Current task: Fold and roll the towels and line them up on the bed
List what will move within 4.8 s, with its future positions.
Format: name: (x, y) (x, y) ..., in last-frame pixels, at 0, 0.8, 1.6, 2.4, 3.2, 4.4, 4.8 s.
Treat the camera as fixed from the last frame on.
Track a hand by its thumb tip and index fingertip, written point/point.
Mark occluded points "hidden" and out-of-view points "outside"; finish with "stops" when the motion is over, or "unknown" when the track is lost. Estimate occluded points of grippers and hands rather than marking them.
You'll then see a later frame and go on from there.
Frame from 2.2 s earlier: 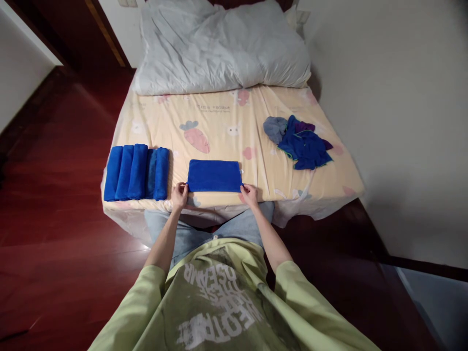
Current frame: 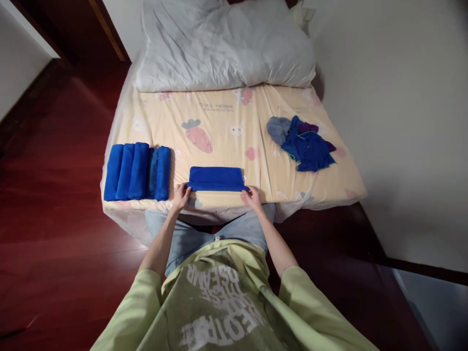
blue towel: (216, 179) (216, 181) (217, 181) (216, 179) (218, 182) (155, 175) (156, 175)
left hand: (190, 187)/(190, 185) (189, 184)/(187, 186) (190, 186)/(192, 184) (190, 180)/(189, 178) (192, 181)/(196, 177) (148, 207)/(157, 201) (151, 206)/(157, 198)
right hand: (243, 190)/(243, 188) (241, 186)/(243, 191) (243, 189)/(239, 187) (243, 184)/(242, 181) (241, 185)/(238, 183) (154, 147)/(153, 150) (154, 151)/(153, 153)

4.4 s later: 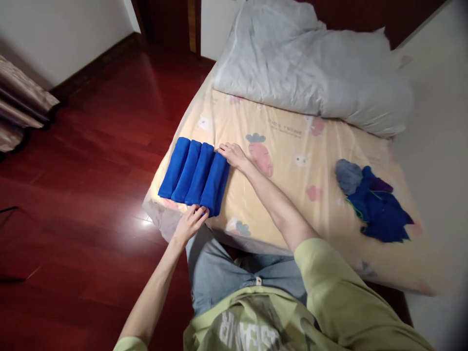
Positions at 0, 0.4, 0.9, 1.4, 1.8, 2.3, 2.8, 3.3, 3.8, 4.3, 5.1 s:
blue towel with green trim: (382, 213) (382, 213) (382, 213) (382, 213) (382, 213) (382, 213) (382, 213) (382, 206) (388, 210) (318, 241) (312, 240)
left hand: (202, 217)/(211, 212) (201, 215)/(209, 208) (205, 221)/(211, 208) (271, 240)/(265, 244) (290, 224)/(286, 227) (291, 225)/(284, 226) (287, 224)/(281, 225) (289, 224)/(283, 226) (290, 225)/(284, 226) (261, 258)/(260, 249) (252, 244)/(247, 236)
right hand: (222, 151)/(218, 152) (218, 153)/(214, 154) (217, 181)/(209, 172) (304, 277)/(307, 286) (324, 285)/(319, 285) (364, 248)/(367, 242) (359, 228)/(365, 224) (364, 229)/(356, 225) (329, 237)/(324, 227) (263, 263)/(254, 254) (314, 262)/(311, 256)

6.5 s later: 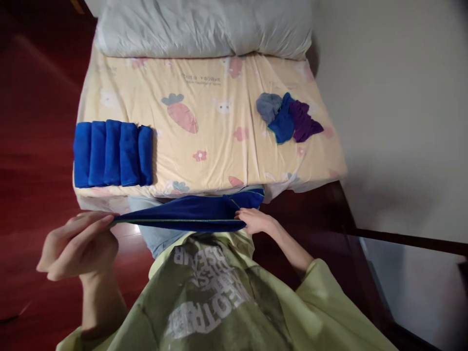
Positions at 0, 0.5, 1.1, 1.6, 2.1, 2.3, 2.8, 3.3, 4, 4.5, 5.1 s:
blue towel with green trim: (196, 212) (193, 205) (190, 207) (188, 210) (183, 212) (184, 210) (209, 193) (233, 156) (227, 149) (211, 167) (216, 156)
left hand: (108, 217)/(114, 220) (70, 204)/(77, 198) (51, 188)/(49, 194) (57, 193)/(58, 190) (104, 216)/(103, 184) (66, 206)/(57, 183) (78, 168)/(78, 164) (74, 129)/(67, 125) (113, 95)/(109, 100) unknown
right hand: (242, 229)/(236, 226) (262, 212)/(251, 208) (259, 216)/(262, 211) (243, 227)/(254, 223) (247, 225)/(243, 219) (251, 218)/(247, 213) (309, 176)/(302, 177) (369, 146)/(358, 144) (344, 111)/(342, 114) (263, 130)/(260, 130) (264, 120)/(263, 123)

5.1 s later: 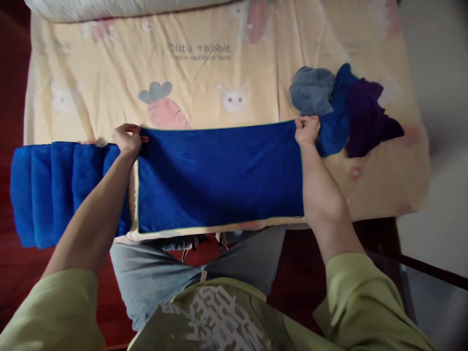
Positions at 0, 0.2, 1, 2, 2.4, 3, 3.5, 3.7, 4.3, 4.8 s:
left hand: (139, 128)/(136, 136) (135, 125)/(139, 136) (173, 139)/(155, 127) (187, 192)/(178, 174) (166, 202)/(155, 184) (158, 214)/(148, 195) (176, 259)/(178, 243) (181, 259)/(187, 251) (189, 263)/(195, 257) (190, 263)/(196, 257)
right hand: (297, 119)/(296, 122) (296, 117)/(296, 120) (271, 128)/(287, 122) (253, 181)/(263, 165) (275, 190)/(285, 176) (289, 201)/(299, 189) (290, 202)/(301, 189) (281, 218)/(289, 205) (221, 245)/(227, 223) (216, 236)/(227, 216)

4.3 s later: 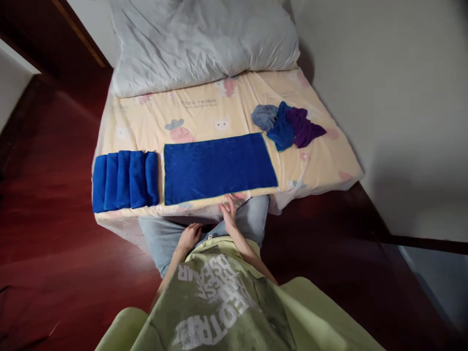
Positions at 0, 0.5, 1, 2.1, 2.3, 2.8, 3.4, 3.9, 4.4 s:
blue towel with green trim: (219, 168) (219, 168) (218, 169) (221, 169) (222, 169) (219, 172) (219, 170) (219, 164) (217, 129)
left hand: (200, 229)/(204, 227) (201, 229)/(205, 227) (200, 230)/(205, 228) (208, 141)/(210, 143) (210, 138)/(211, 139) (214, 143)/(212, 142) (214, 136)/(214, 134) (202, 111)/(202, 111) (134, 75)/(130, 79)
right hand: (220, 202)/(225, 195) (218, 200)/(224, 193) (218, 197)/(221, 187) (224, 194)/(223, 197) (223, 195)/(224, 195) (222, 195)/(222, 197) (223, 195)/(223, 198) (242, 190)/(244, 190) (290, 114)/(292, 111)

